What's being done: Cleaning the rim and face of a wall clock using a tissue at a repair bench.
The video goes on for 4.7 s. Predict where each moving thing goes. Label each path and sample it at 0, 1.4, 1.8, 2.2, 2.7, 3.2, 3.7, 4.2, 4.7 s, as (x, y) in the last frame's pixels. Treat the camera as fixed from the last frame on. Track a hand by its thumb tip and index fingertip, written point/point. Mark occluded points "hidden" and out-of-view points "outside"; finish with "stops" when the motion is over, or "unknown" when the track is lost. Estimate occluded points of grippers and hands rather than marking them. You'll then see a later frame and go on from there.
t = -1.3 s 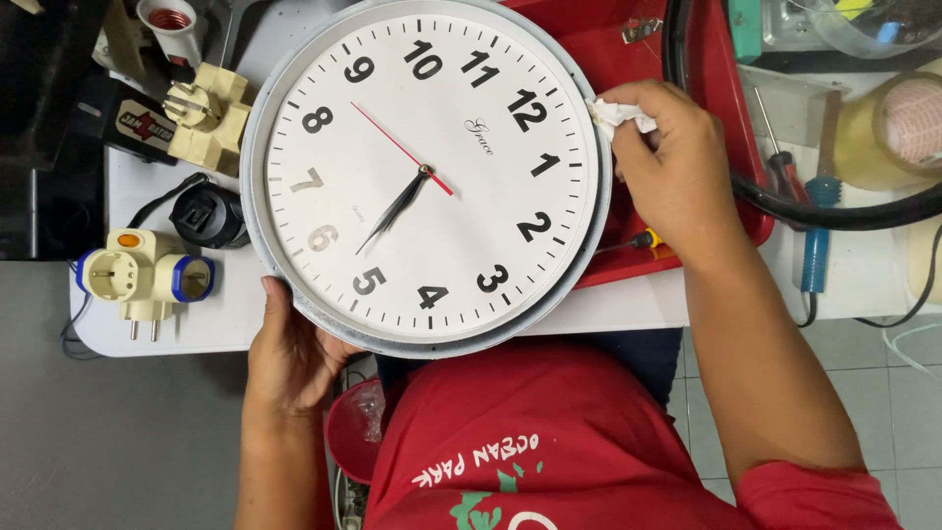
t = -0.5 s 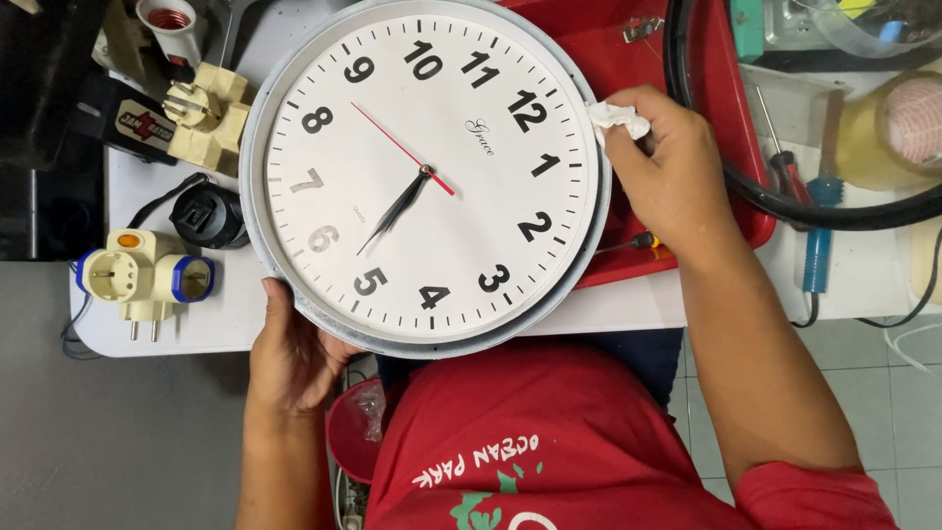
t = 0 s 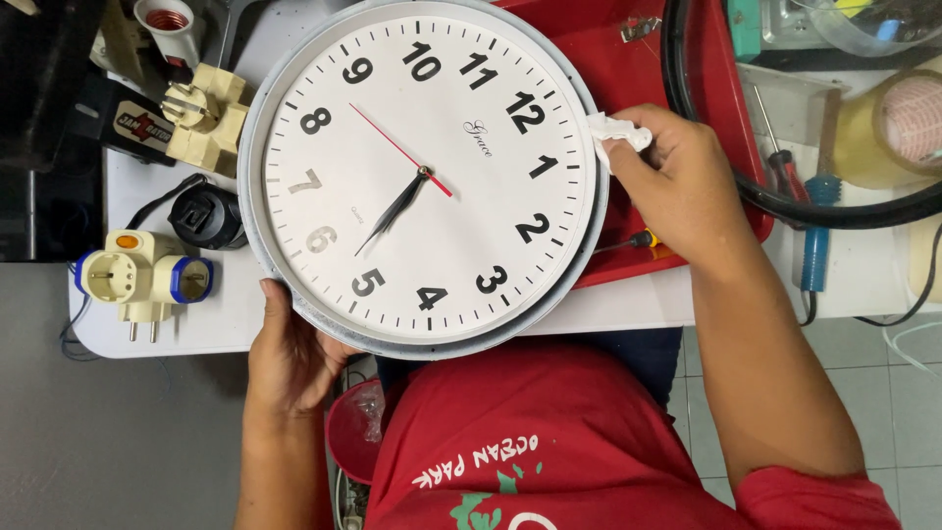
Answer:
crumpled white tissue: (617, 132) (642, 164) (679, 248) hidden hidden hidden hidden hidden hidden
left hand: (254, 274)/(336, 246) (257, 275)/(336, 244) (209, 350)/(270, 304) (634, 523)/(581, 467) outside/(655, 468) outside/(662, 498) (694, 521)/(671, 508) (711, 529)/(677, 516) outside/(649, 463)
right hand: (616, 141)/(597, 129) (646, 172)/(633, 154) (671, 262)/(652, 245) (522, 449)/(537, 440) (559, 414)/(552, 395) (604, 403)/(579, 373) (577, 376)/(577, 382) (552, 391)/(528, 401) (660, 463)/(624, 399)

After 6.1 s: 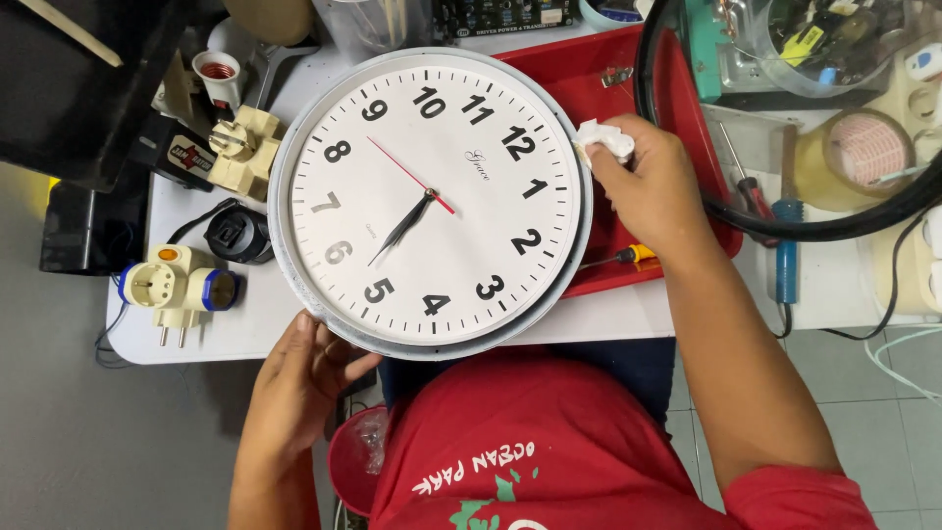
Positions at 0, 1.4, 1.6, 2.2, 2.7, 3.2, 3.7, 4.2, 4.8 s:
crumpled white tissue: (603, 141) (595, 150) (594, 157) (598, 186) (598, 202) (597, 219) (595, 229) (639, 186) (616, 157)
left hand: (307, 317)/(344, 290) (332, 323)/(362, 294) (333, 324)/(361, 295) (333, 323)/(363, 295) (333, 323)/(362, 294) (333, 324)/(364, 298) (336, 326)/(365, 299) (305, 318)/(347, 285) (319, 313)/(341, 289)
right hand: (593, 148)/(587, 148) (592, 158)/(572, 151) (591, 165)/(573, 155) (594, 196)/(578, 181) (597, 214)/(585, 192) (592, 230)/(578, 210) (591, 243)/(579, 216) (636, 192)/(627, 174) (610, 163)/(600, 136)

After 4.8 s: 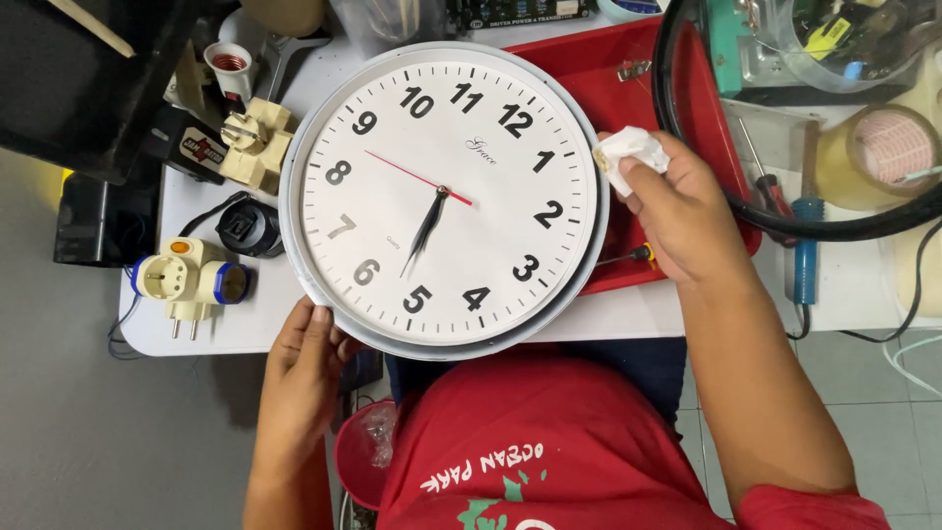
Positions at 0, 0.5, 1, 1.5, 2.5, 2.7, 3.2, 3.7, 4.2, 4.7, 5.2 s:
crumpled white tissue: (629, 155) (619, 122) (600, 109) (591, 117) (609, 146) (610, 151) stops
left hand: (326, 310)/(348, 286) (320, 304)/(358, 277) (324, 306)/(363, 288) (320, 305)/(366, 277) (326, 313)/(373, 289) (326, 314)/(368, 288) (325, 315)/(366, 285) (368, 329)/(419, 316) (451, 365)/(472, 335) (491, 357)/(515, 332) (488, 351)/(515, 329)
right hand: (622, 161)/(612, 133) (616, 129)/(608, 106) (606, 117)/(593, 104) (590, 122)/(571, 118) (609, 157)/(587, 139) (609, 164)/(593, 143) (610, 166)/(593, 145) (605, 160)/(588, 141) (607, 159)/(589, 141) (603, 159)/(584, 144) (609, 165)/(588, 148)

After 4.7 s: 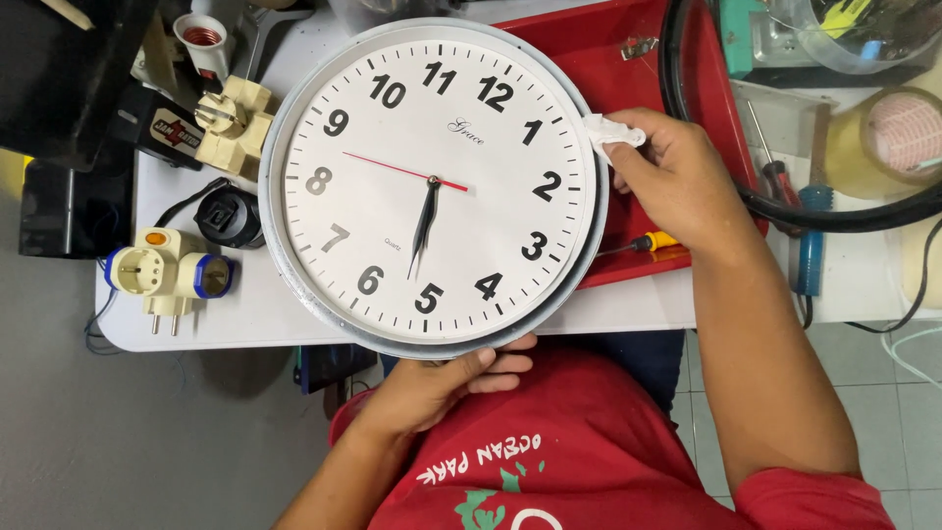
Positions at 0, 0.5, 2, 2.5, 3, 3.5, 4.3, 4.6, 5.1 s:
crumpled white tissue: (612, 132) (616, 140) (617, 194) (656, 175) (635, 123) (598, 109) (605, 132) (609, 150) (611, 176)
right hand: (609, 145)/(589, 129) (615, 152)/(594, 133) (613, 203)/(597, 179) (652, 189)/(649, 177) (635, 135)/(628, 108) (599, 118)/(579, 101) (601, 142)/(577, 127) (605, 158)/(583, 141) (606, 184)/(586, 166)

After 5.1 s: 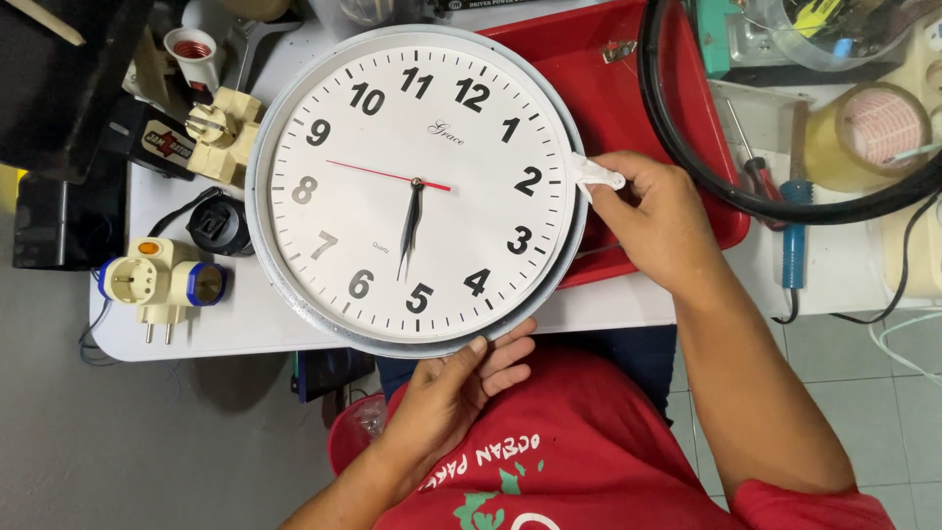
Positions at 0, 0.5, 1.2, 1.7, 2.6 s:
round white wall clock: (417, 188) (416, 189) (419, 191) (422, 189) (442, 198)
crumpled white tissue: (595, 175) (594, 191) (614, 150) (618, 139) (659, 144)
left hand: (481, 339)/(512, 315) (480, 340)/(513, 318) (470, 374)/(513, 351) (258, 304)/(279, 258) (290, 292)/(305, 259)
right hand: (590, 183)/(571, 166) (591, 199)/(575, 187) (614, 158)/(604, 139) (616, 145)/(608, 124) (657, 153)/(654, 126)

